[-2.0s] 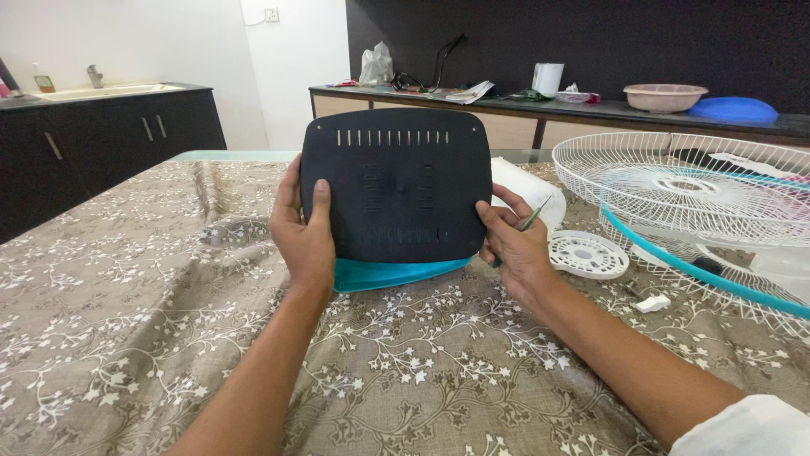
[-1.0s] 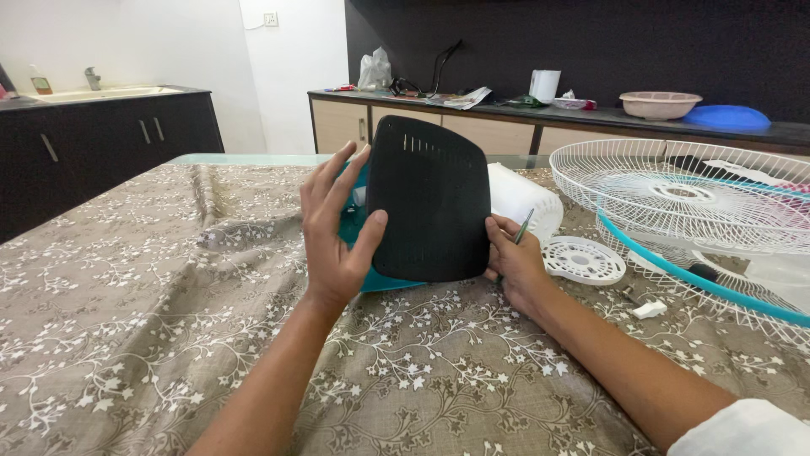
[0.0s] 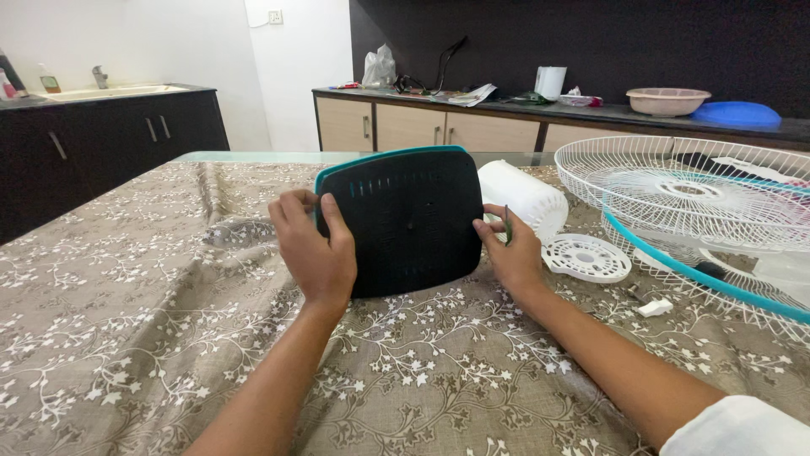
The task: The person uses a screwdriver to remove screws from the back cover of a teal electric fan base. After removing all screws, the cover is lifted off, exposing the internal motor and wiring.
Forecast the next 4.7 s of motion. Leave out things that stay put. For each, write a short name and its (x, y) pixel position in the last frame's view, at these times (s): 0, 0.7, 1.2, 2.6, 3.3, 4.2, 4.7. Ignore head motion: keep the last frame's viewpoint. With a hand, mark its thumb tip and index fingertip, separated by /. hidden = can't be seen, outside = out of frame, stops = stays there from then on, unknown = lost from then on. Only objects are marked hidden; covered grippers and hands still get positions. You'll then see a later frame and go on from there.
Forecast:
black vented base cover: (404, 224) (393, 224) (389, 221) stops
teal fan base: (320, 190) (307, 183) (303, 180) (294, 183) (290, 178) (306, 170) (303, 172)
green screwdriver: (509, 228) (481, 246) (480, 248) (480, 259) (483, 258) (480, 254) (477, 260)
left hand: (328, 194)/(317, 201) (306, 194)/(299, 200) (299, 191)/(298, 200) (301, 194)/(290, 210) (301, 188)/(288, 200) (308, 187)/(298, 195) (315, 186)/(293, 192)
right hand: (474, 218)/(484, 201) (456, 284)/(463, 209) (453, 280)/(466, 213) (455, 284)/(471, 211) (454, 276)/(467, 206) (449, 280)/(468, 198) (444, 284)/(462, 209)

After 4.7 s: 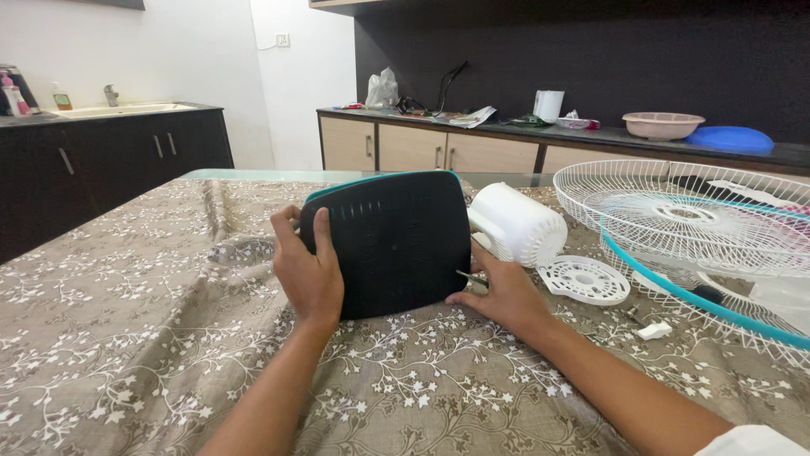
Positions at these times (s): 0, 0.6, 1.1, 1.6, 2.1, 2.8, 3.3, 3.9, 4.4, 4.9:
green screwdriver: (477, 280) (475, 280) (475, 279) (473, 279) (477, 271) (490, 259) (488, 259) (581, 266) (577, 266) (630, 261)
round white perforated plate: (585, 280) (585, 280) (585, 280) (585, 280) (585, 280) (585, 280) (585, 280) (564, 281) (561, 278) (583, 277)
left hand: (322, 209)/(301, 214) (326, 210)/(305, 209) (327, 210)/(308, 199) (329, 209)/(310, 192) (325, 213)/(306, 195) (359, 217)/(323, 203) (377, 233)/(320, 208) (356, 226)/(311, 204) stops
right hand: (446, 304)/(463, 231) (446, 299)/(469, 233) (445, 300)/(473, 233) (443, 301)/(469, 240) (453, 282)/(466, 236) (466, 263)/(466, 269) (462, 266)/(472, 252) (566, 299)/(579, 298) (570, 311)/(571, 298) (613, 274)/(607, 289)

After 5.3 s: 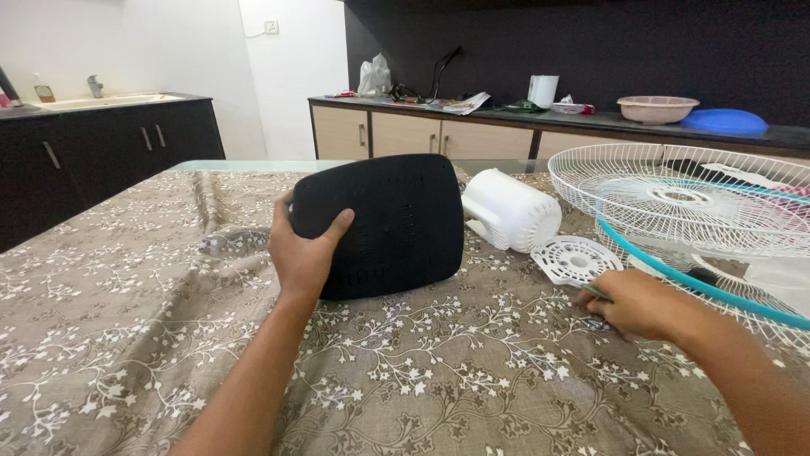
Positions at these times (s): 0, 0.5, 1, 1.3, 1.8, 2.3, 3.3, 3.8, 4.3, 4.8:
green screwdriver: (595, 293) (537, 322) (529, 325) (509, 294) (515, 261) (528, 260) (497, 150) (483, 153) (478, 149) (485, 162)
small silver screw: hidden hidden hidden hidden hidden (507, 293) (454, 165) stops
left hand: (351, 214)/(304, 195) (351, 213)/(304, 193) (351, 215)/(305, 194) (352, 214)/(304, 193) (351, 215)/(304, 194) (352, 214)/(305, 193) (359, 214)/(317, 196) (349, 200)/(315, 213) (352, 201)/(320, 207) (354, 203)/(324, 210)
right hand: (594, 313)/(586, 312) (581, 339)/(522, 311) (539, 331)/(532, 334) (519, 300)/(516, 297) (513, 295)/(511, 293) (517, 291)/(513, 288) (458, 164)/(460, 162) (449, 171)/(449, 166) (452, 165)/(449, 163) (450, 167)/(446, 157)

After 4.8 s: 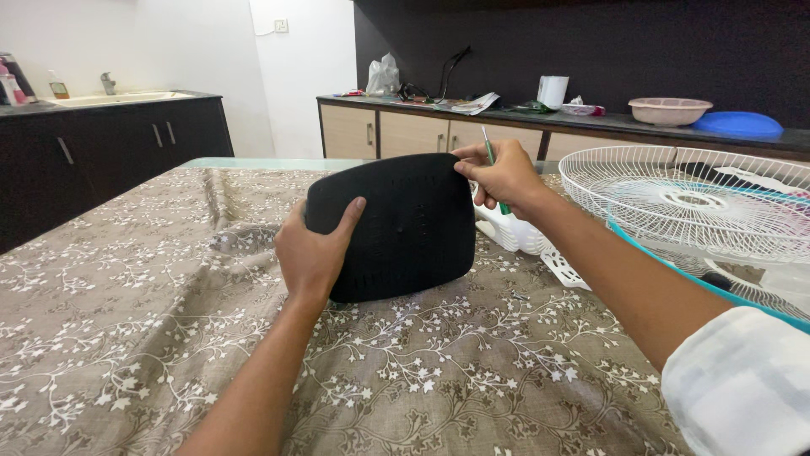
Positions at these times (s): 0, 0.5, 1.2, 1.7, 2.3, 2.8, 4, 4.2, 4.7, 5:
green screwdriver: (494, 162) (493, 170) (506, 176) (505, 176) (500, 179) (499, 179) (491, 171) stops
right hand: (458, 167)/(454, 157) (482, 199)/(495, 180) (510, 191)/(504, 169) (496, 179)/(503, 169) (495, 183)/(498, 174) (490, 183)/(494, 174) (472, 175)/(498, 175) (477, 170)/(499, 175) (487, 173)/(498, 168) (484, 167)/(500, 171)

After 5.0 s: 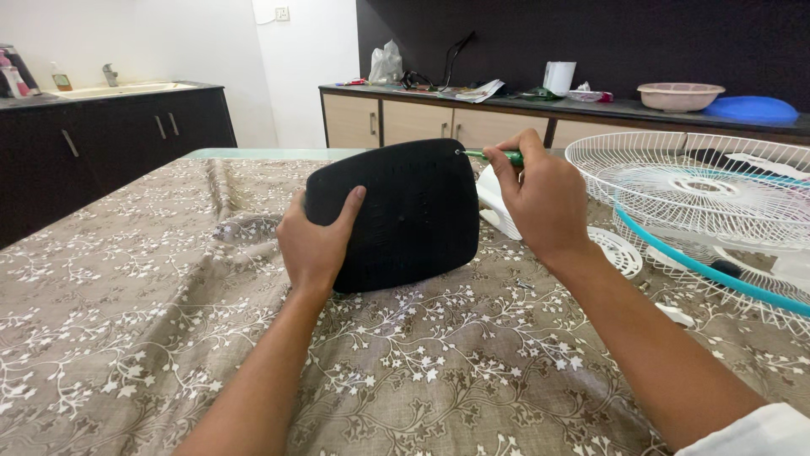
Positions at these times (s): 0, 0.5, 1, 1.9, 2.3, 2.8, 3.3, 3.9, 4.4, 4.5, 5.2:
green screwdriver: (499, 156) (498, 156) (500, 150) (494, 143) (489, 143) (486, 147) (488, 138) (482, 139) (487, 147) (488, 150) (488, 156)
right hand: (488, 153)/(505, 158) (495, 163)/(495, 150) (487, 144)/(511, 160) (479, 144)/(506, 144) (491, 149)/(504, 136) (485, 135)/(514, 156) (482, 144)/(498, 136) (466, 141)/(493, 136) (486, 152)/(504, 143) (488, 154)/(503, 154) (488, 164)/(507, 151)

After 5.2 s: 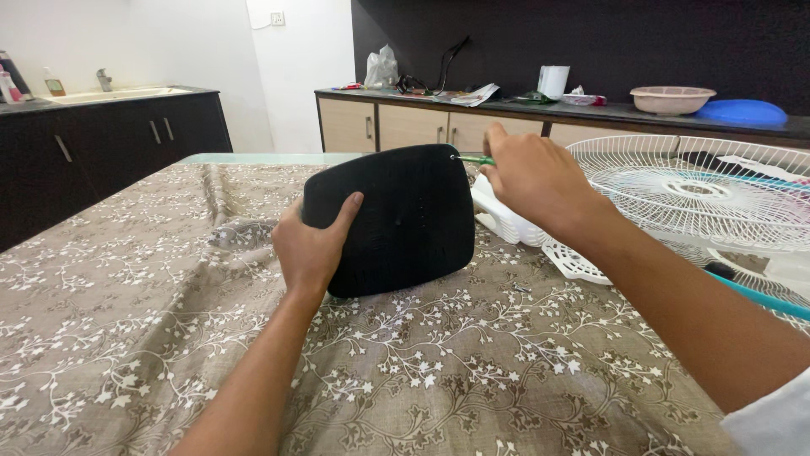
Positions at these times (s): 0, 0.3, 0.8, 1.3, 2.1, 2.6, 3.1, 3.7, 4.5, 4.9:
right hand: (483, 169)/(502, 157) (475, 151)/(491, 147) (468, 151)/(492, 154) (475, 160)/(481, 148) (469, 160)/(481, 148) (468, 162)/(479, 152) (476, 155)/(490, 150) (468, 146)/(498, 164) (467, 157)/(480, 153) (468, 156)/(480, 152)

